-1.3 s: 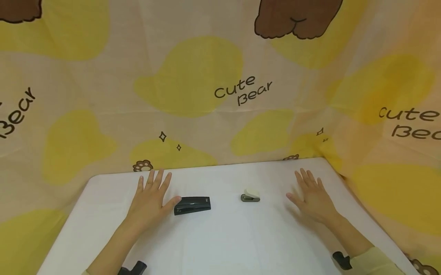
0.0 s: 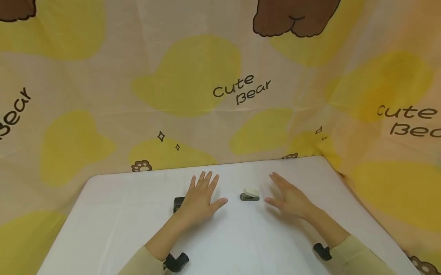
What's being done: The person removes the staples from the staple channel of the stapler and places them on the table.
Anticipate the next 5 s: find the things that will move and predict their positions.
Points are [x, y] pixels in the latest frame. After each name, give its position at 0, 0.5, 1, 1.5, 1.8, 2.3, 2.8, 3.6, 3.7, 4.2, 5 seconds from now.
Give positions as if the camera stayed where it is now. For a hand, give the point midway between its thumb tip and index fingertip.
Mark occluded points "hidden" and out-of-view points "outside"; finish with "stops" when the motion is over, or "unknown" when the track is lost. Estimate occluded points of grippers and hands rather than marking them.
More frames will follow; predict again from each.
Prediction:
small white and grey stapler: [249, 196] [249, 196] [249, 196] [250, 194] [251, 194] [250, 195] [249, 200] [246, 211] [245, 213] [242, 220] [237, 230]
left hand: [220, 188] [234, 188] [241, 190] [245, 191] [246, 190] [245, 193] [244, 198] [240, 210] [240, 211] [237, 220] [231, 231]
right hand: [266, 187] [259, 189] [255, 193] [253, 195] [253, 196] [254, 198] [253, 203] [250, 214] [249, 216] [246, 222] [241, 232]

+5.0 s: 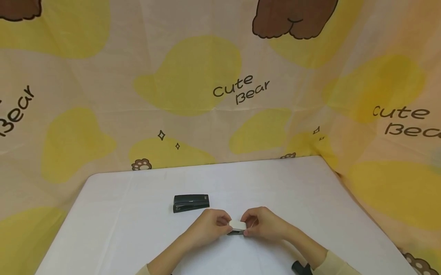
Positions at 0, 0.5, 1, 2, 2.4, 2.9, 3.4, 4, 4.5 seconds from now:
left hand: [230, 229] [226, 234] [225, 236] [220, 238] [221, 239] stops
right hand: [240, 230] [237, 235] [237, 237] [231, 234] [230, 235] [229, 236] [230, 235] [233, 235] [235, 235]

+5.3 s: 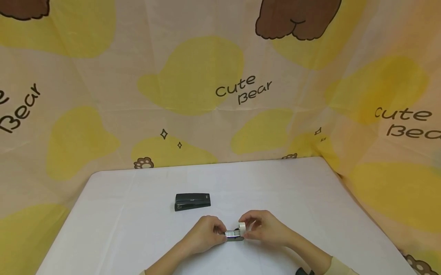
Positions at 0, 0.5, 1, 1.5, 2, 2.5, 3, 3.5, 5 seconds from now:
right hand: [239, 232] [244, 232] [249, 234] [251, 234] [250, 233] [251, 232] [257, 226] [259, 228] [232, 247]

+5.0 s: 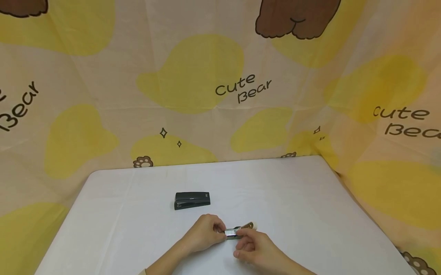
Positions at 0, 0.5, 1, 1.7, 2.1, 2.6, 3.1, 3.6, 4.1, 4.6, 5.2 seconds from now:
strip of silver staples: [231, 232] [231, 232] [231, 232] [230, 232] [230, 232] [229, 232] [229, 232] [229, 232] [229, 232] [231, 231] [244, 223]
right hand: [232, 245] [231, 244] [230, 242] [231, 238] [228, 237] [227, 235] [227, 236] [227, 236] [228, 235] [231, 234] [246, 226]

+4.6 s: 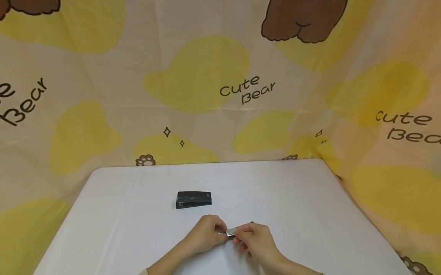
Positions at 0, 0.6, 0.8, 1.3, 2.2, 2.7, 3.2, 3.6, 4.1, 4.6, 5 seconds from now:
small white and grey stapler: [232, 234] [238, 232] stops
strip of silver staples: [232, 231] [245, 223] [253, 220] [272, 205] [288, 206] [287, 209] stops
right hand: [232, 234] [247, 226] [253, 221] [273, 207] [289, 208] [289, 212] [290, 213] [292, 214] [290, 209] [285, 206] [275, 211]

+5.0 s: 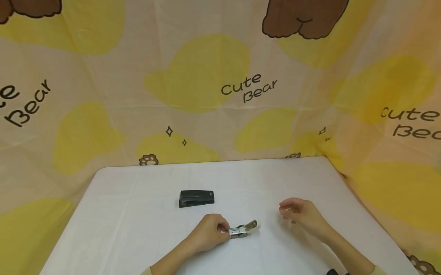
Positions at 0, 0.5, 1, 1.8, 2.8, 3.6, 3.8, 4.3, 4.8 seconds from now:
small white and grey stapler: [243, 231] [242, 231] [243, 230] [244, 230] [255, 212] [260, 201] [262, 198] [262, 192] [263, 192]
left hand: [226, 236] [226, 236] [227, 237] [228, 236] [239, 217] [244, 205] [246, 201] [248, 196] [248, 195]
right hand: [277, 210] [263, 220] [255, 227] [253, 226] [263, 209] [268, 198] [270, 195] [270, 189] [272, 190]

